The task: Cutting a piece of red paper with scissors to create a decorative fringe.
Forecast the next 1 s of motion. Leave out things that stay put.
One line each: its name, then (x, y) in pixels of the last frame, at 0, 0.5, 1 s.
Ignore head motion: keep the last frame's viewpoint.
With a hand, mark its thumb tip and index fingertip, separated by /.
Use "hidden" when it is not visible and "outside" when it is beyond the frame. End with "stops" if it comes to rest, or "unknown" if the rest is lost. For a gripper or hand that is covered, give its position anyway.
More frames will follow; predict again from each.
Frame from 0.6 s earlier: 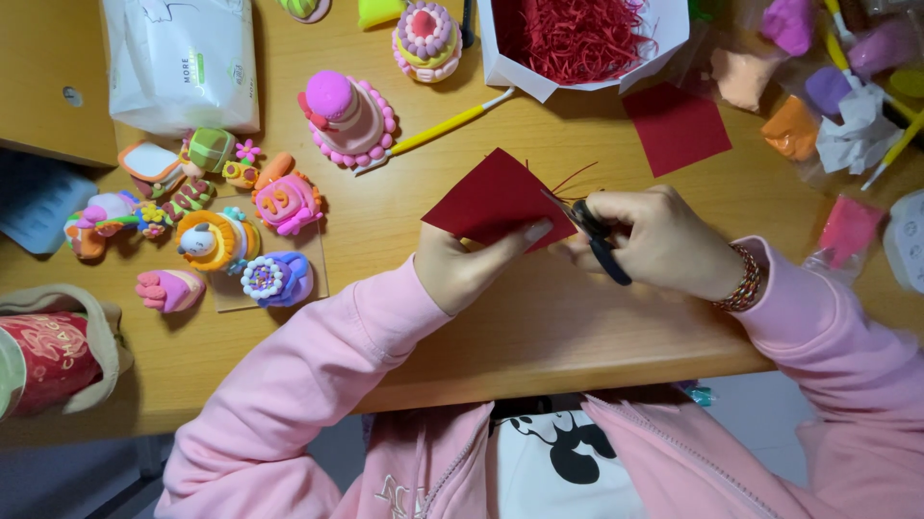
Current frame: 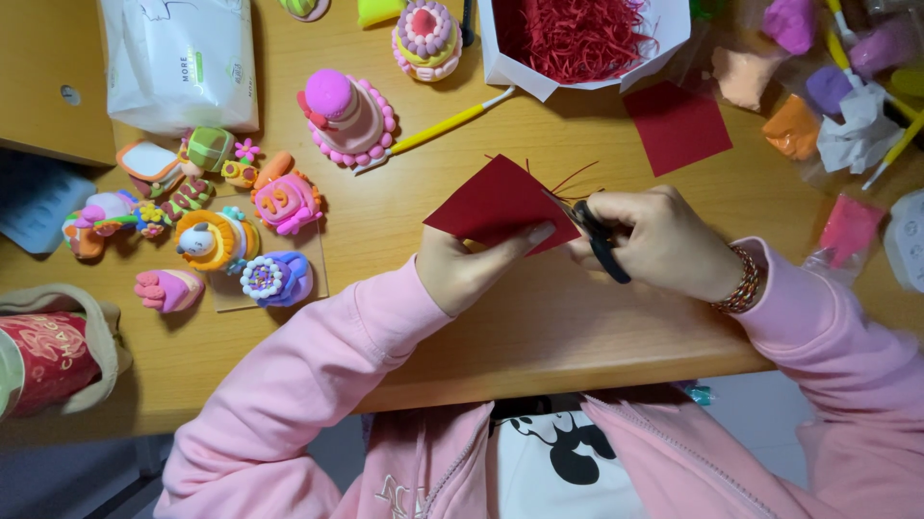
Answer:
red paper sheet: (501, 205) (510, 212) (519, 218)
left hand: (556, 236)/(547, 210) (562, 240)/(557, 216) (557, 247)/(560, 225)

